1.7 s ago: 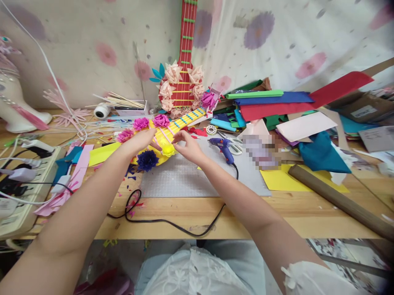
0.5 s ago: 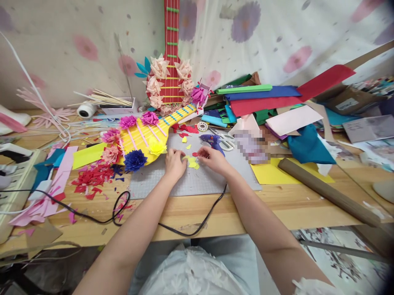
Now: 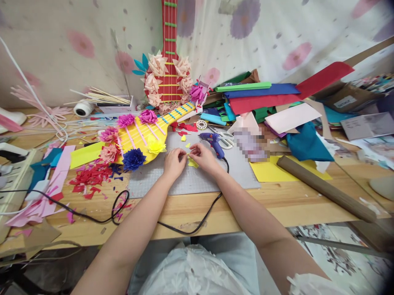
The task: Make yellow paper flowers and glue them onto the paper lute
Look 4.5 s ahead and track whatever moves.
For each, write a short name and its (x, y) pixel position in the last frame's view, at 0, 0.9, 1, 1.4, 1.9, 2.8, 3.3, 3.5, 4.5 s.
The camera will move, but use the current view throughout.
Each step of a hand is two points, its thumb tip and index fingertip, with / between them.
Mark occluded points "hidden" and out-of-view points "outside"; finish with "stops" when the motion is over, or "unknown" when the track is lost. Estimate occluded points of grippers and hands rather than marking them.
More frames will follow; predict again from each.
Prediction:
left hand: (185, 157)/(186, 155) (183, 151)/(184, 152) (184, 151)/(184, 152) (185, 152)/(184, 151) (185, 153)/(183, 152) (185, 153)/(184, 153) (185, 154)/(184, 153) (185, 153)/(184, 153) (132, 141)/(126, 131)
right hand: (190, 155)/(190, 150) (216, 152)/(221, 153) (214, 148)/(220, 147) (210, 143)/(212, 145) (205, 153)/(211, 158) (205, 152)/(208, 156) (206, 150)/(211, 155) (209, 142)/(212, 145) (160, 152)/(164, 143)

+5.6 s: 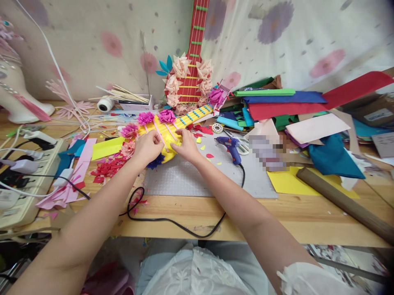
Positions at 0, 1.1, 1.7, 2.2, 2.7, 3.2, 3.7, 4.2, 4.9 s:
small yellow paper petal: (206, 161) (206, 161) (206, 161) (206, 161) (206, 161) (206, 161) (204, 158) (206, 153) (202, 153)
left hand: (160, 144)/(159, 142) (168, 148)/(166, 145) (163, 142)/(164, 143) (163, 140)/(164, 143) unknown
right hand: (172, 144)/(175, 134) (173, 144)/(175, 134) (169, 153)/(170, 135) (174, 150)/(171, 131) (180, 154)/(181, 133) (213, 156)/(209, 155) (210, 161)/(205, 154) (208, 157)/(207, 150) (223, 149)/(228, 148)

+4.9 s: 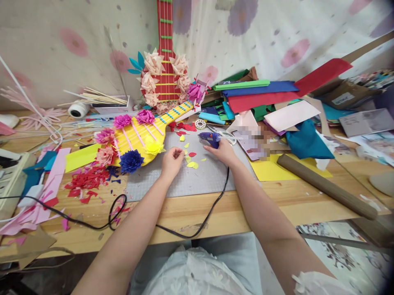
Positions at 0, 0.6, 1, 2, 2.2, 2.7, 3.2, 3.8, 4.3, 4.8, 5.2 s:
blue hot glue gun: (211, 138) (209, 147) (208, 147) (209, 146) (209, 146) (208, 148) (217, 140) stops
left hand: (184, 152)/(183, 153) (184, 152)/(183, 154) (185, 152)/(183, 153) (185, 154)/(185, 154) (186, 154)/(185, 154) (186, 153)/(185, 154) (185, 149)/(184, 150) (185, 147)/(184, 148) (185, 148)/(183, 148) (186, 152)/(182, 142) (170, 147)/(171, 130)
right hand: (206, 145)/(211, 144) (206, 153)/(213, 159) (205, 154)/(214, 160) (205, 152)/(214, 159) (206, 152)/(215, 159) (206, 154)/(214, 160) (212, 144)/(215, 149) (215, 148)/(225, 147) (185, 148)/(187, 148) (189, 146)/(192, 146) (191, 148)/(191, 147)

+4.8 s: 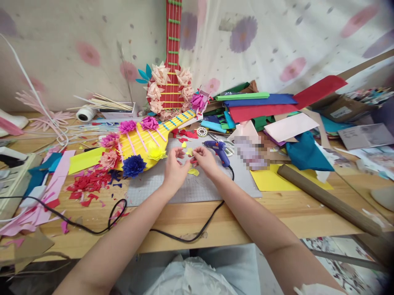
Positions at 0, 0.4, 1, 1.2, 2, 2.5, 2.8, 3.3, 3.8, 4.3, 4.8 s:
small yellow paper petal: (190, 153) (189, 154) (168, 151) (165, 151) (160, 147) (161, 151) hidden hidden hidden hidden hidden
left hand: (188, 159)/(184, 149) (172, 153)/(174, 136) (159, 148)/(156, 133) (157, 148)/(155, 133) (156, 149)/(154, 134) (156, 149)/(153, 135) (157, 148)/(153, 135) (151, 141)/(150, 130) (187, 160)/(195, 151) (187, 161)/(183, 153) (186, 160)/(183, 155)
right hand: (191, 152)/(193, 153) (192, 155)/(192, 154) (173, 151)/(171, 145) (169, 151)/(167, 143) (163, 150)/(160, 143) (166, 153)/(162, 145) (163, 154)/(159, 145) (182, 148)/(181, 141) (190, 152)/(187, 146) (189, 160)/(191, 151) (187, 158)/(189, 152)

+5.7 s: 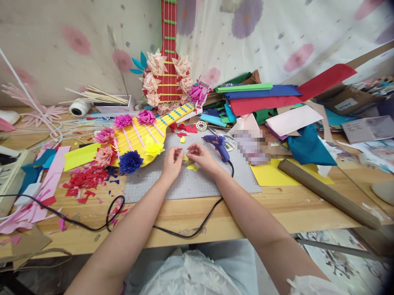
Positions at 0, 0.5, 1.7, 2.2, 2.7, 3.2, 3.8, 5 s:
blue hot glue gun: (217, 142) (217, 142) (217, 142) (217, 142) (217, 142) (217, 142) (218, 143) (209, 147)
left hand: (182, 153)/(182, 150) (183, 154)/(181, 150) (185, 163)/(184, 149) (180, 163)/(182, 149) (188, 159)/(182, 150) (191, 154)/(187, 154) (187, 153)/(184, 154) (187, 152)/(184, 155)
right hand: (187, 155)/(188, 150) (188, 149)/(189, 145) (189, 160)/(185, 157) (190, 159)/(186, 153) (186, 157)/(190, 146) (187, 151)/(192, 145) (217, 148)/(225, 150) (205, 156)/(208, 154)

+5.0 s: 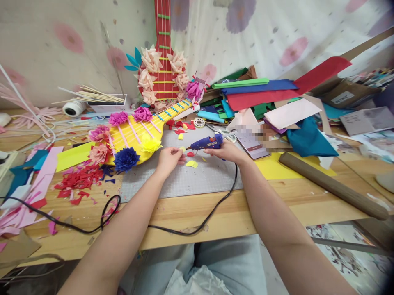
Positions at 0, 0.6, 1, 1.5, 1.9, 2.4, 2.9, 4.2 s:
small yellow paper petal: (183, 149) (184, 150) (184, 150) (185, 151) (186, 152) (185, 148) (181, 151) (168, 154)
left hand: (185, 149)/(182, 152) (185, 150)/(184, 153) (186, 151)/(184, 154) (185, 152)/(185, 154) (188, 152)/(186, 154) (186, 150)/(184, 151) (179, 150)/(181, 148) (159, 152)/(159, 128)
right hand: (203, 151)/(207, 149) (204, 151)/(206, 149) (204, 151)/(205, 148) (204, 150)/(204, 146) (205, 148)/(207, 149) (204, 141)/(210, 140) (185, 150)/(188, 149) (169, 153)/(176, 147)

